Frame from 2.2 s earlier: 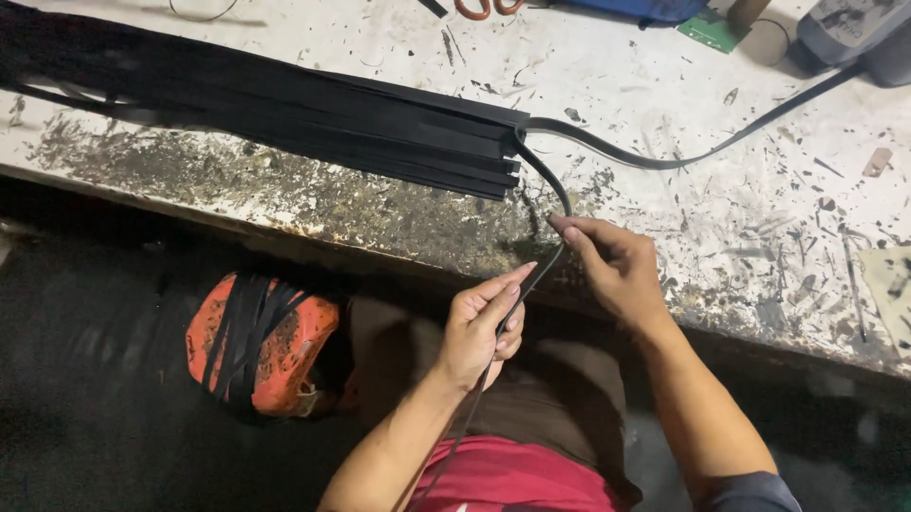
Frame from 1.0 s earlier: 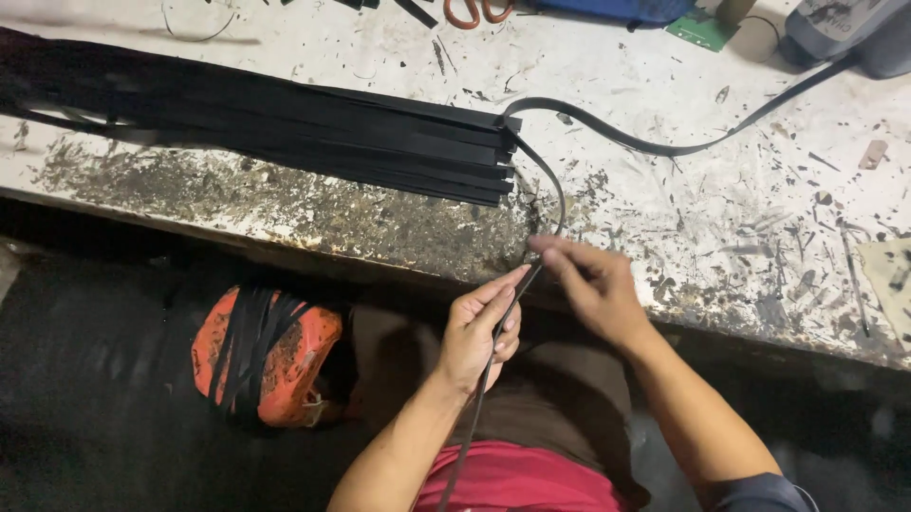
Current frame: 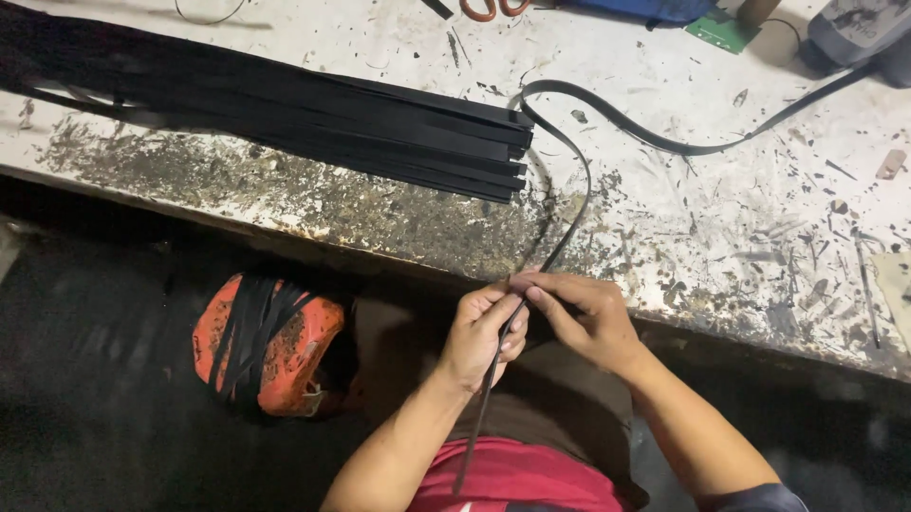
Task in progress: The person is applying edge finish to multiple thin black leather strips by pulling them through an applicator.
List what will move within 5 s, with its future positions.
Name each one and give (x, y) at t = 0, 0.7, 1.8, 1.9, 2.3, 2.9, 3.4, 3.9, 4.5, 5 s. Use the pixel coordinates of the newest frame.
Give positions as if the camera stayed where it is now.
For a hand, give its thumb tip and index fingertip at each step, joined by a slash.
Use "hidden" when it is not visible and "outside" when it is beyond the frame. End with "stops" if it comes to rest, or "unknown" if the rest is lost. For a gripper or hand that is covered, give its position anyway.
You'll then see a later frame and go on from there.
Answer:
thin black leather strip: (527, 111) (517, 109) (515, 90) (516, 91) (520, 84) (518, 80) (514, 76) (523, 63) (531, 48) (532, 44)
reddish-brown applicator stick: (538, 290) (574, 236) (537, 290) (574, 244) (597, 243) (552, 270) (551, 277) (584, 246) (535, 302) (572, 259)
right hand: (523, 289)/(511, 278) (562, 235)/(552, 224) (524, 289)/(511, 280) (558, 241)/(548, 236) (594, 238)/(584, 231) (539, 266)/(526, 249) (541, 268)/(529, 258) (574, 237)/(565, 227) (531, 316)/(524, 297) (567, 269)/(562, 237)

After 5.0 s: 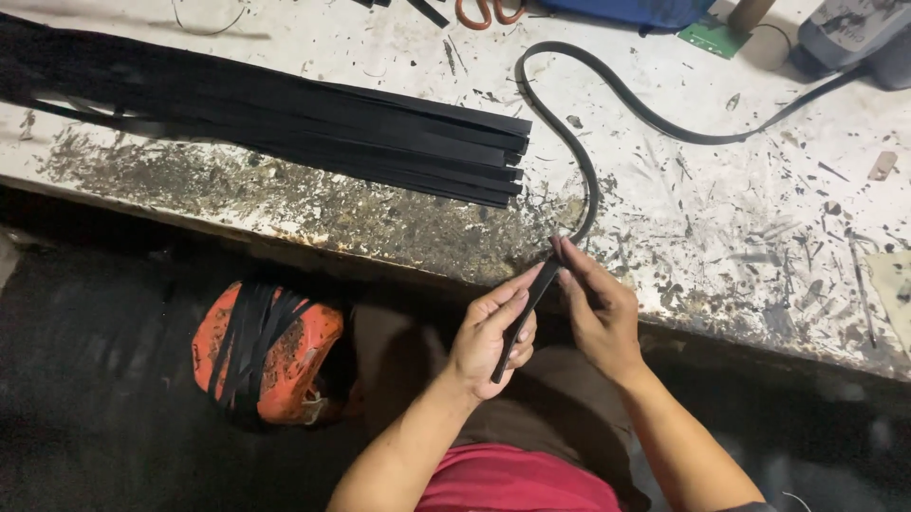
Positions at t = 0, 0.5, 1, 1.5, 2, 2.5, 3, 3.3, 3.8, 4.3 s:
thin black leather strip: (530, 53) (528, 52) (525, 55) (522, 53) (518, 57) (527, 58) (540, 58) (544, 71) (549, 68) (545, 184)
reddish-brown applicator stick: (569, 263) (533, 314) (509, 346) (486, 384) (484, 398) (485, 443) (591, 329) (629, 253) (749, 311) (749, 311)
left hand: (526, 294)/(542, 266) (527, 297)/(540, 267) (526, 282)/(536, 253) (525, 280)/(535, 254) (526, 282)/(534, 256) (521, 284)/(533, 259) (530, 306)/(546, 281) (512, 333)/(527, 295) (536, 317)/(553, 271) (594, 300)/(594, 290)
right hand: (564, 273)/(560, 241) (545, 315)/(534, 293) (541, 350)/(523, 332) (538, 378)/(514, 348) (541, 372)/(520, 348) (538, 388)/(511, 371) (579, 284)/(564, 257) (615, 232)/(604, 205) (577, 288)/(563, 272) (642, 253)/(616, 244)

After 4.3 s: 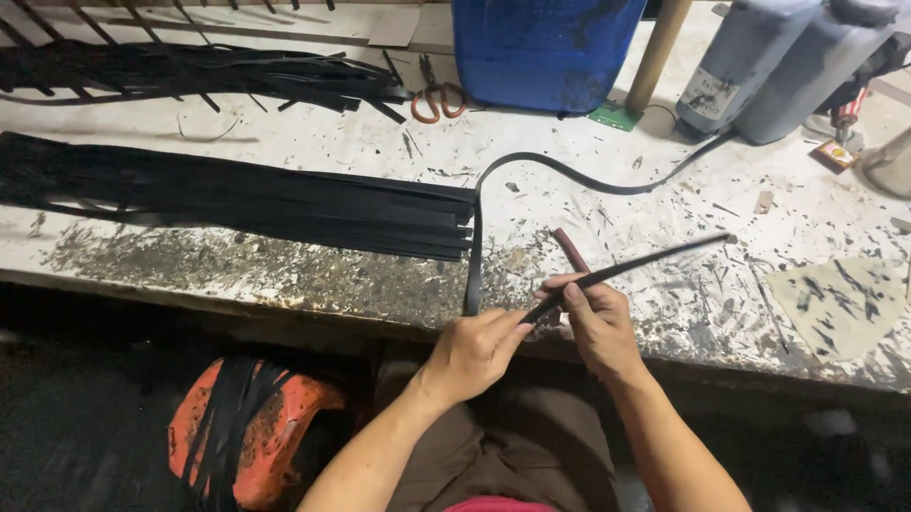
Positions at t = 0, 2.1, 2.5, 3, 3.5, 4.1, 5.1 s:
thin black leather strip: (477, 235) (445, 394) (487, 405) (455, 419) (433, 418) stops
reddish-brown applicator stick: (572, 253) (572, 253) (572, 253) (549, 284) (535, 259) (526, 249) (539, 269)
left hand: (529, 327)/(530, 320) (505, 254)/(507, 244) (525, 273)/(541, 282) (512, 277)/(521, 270) (512, 296)/(523, 283) (506, 299)/(517, 286) (505, 305)/(517, 289)
right hand: (562, 283)/(542, 278) outside (498, 350)/(481, 362) (556, 307)/(559, 285) (558, 293)/(537, 276) (558, 299)/(535, 284) (559, 309)/(534, 294)

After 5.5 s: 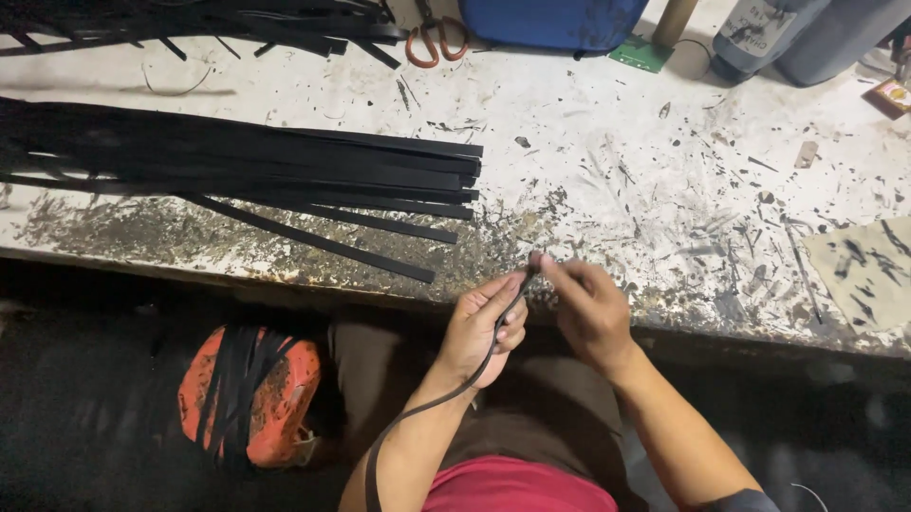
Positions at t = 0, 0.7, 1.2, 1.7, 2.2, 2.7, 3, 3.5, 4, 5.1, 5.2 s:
thin black leather strip: (438, 401) (437, 407) (437, 406) (435, 403) (439, 413) (441, 410) (440, 412) (441, 415) (470, 410) stops
reddish-brown applicator stick: (552, 272) (563, 254) (552, 252) (574, 258) (527, 310) (523, 316) (548, 289) (539, 297) (551, 238) (521, 321) (551, 277)
right hand: (570, 279)/(544, 261) (538, 287)/(557, 230) (548, 259)/(545, 235) (576, 266)/(567, 234) (560, 309)/(533, 289) (548, 311)/(526, 298) (568, 294)/(543, 276) (556, 297)/(531, 281) (553, 242)/(539, 218) (551, 318)/(521, 302) (562, 298)/(534, 280)

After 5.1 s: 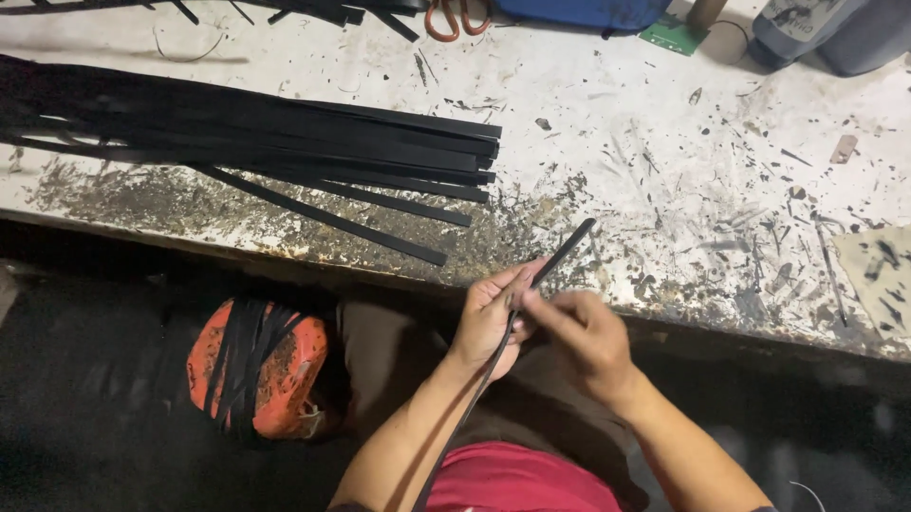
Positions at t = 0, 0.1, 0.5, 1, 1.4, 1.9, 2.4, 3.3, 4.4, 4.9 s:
thin black leather strip: (475, 394) (476, 395) (477, 393) (476, 392) (481, 387) (484, 380) (490, 382) (493, 375) (496, 375) (503, 363)
reddish-brown applicator stick: (535, 307) (570, 263) (530, 310) (545, 293) (576, 266) (597, 223) (539, 302) (582, 272) (548, 299) (583, 262)
left hand: (531, 275)/(547, 259) (534, 273)/(551, 257) (531, 271)/(547, 258) (531, 271)/(548, 254) (533, 277)/(549, 258) (529, 279)/(544, 267) (532, 287)/(542, 287) (530, 288)/(543, 271) (535, 292)/(550, 277) (543, 280)/(556, 274)
right hand: (565, 305)/(536, 288) (578, 286)/(551, 266) (565, 306)/(535, 290) (568, 297)/(544, 281) (569, 278)/(562, 237) (578, 220)/(567, 199) (563, 306)/(538, 278) (581, 284)/(568, 247) (563, 320)/(536, 293) (578, 273)/(558, 243)

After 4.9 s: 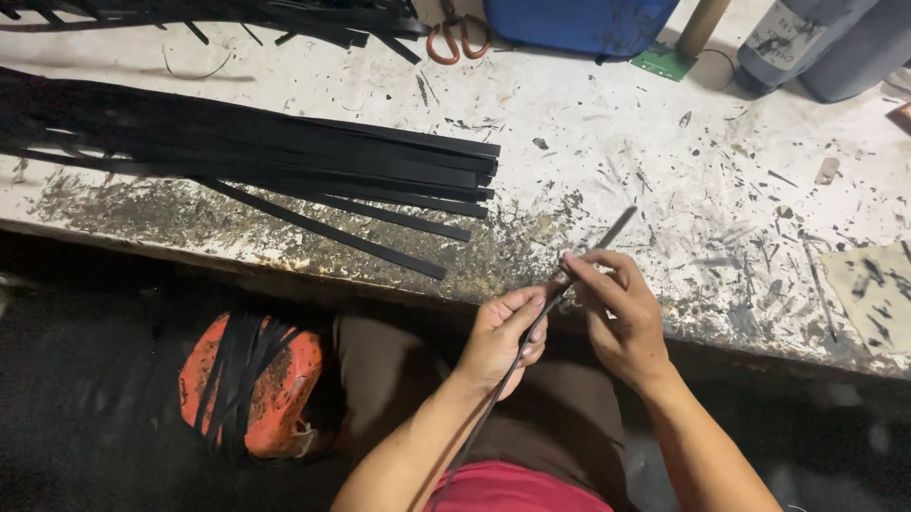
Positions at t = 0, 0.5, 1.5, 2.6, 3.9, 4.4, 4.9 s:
thin black leather strip: (505, 378) (509, 355) (500, 346) (502, 334) (493, 349) (492, 351) (487, 353)
reddish-brown applicator stick: (584, 279) (594, 250) (541, 305) (574, 255) (566, 251) (571, 246) (529, 317)
left hand: (545, 296)/(557, 291) (540, 283)/(552, 270) (532, 266)/(542, 249) (539, 251)/(547, 242) (526, 258)/(526, 263) (528, 269)/(530, 271) (526, 260)/(526, 265)
right hand: (579, 290)/(560, 260) (587, 248)/(571, 222) (548, 321)/(531, 298) (575, 268)/(554, 241) (558, 277)/(541, 248) (564, 269)/(550, 240) (537, 325)/(516, 303)

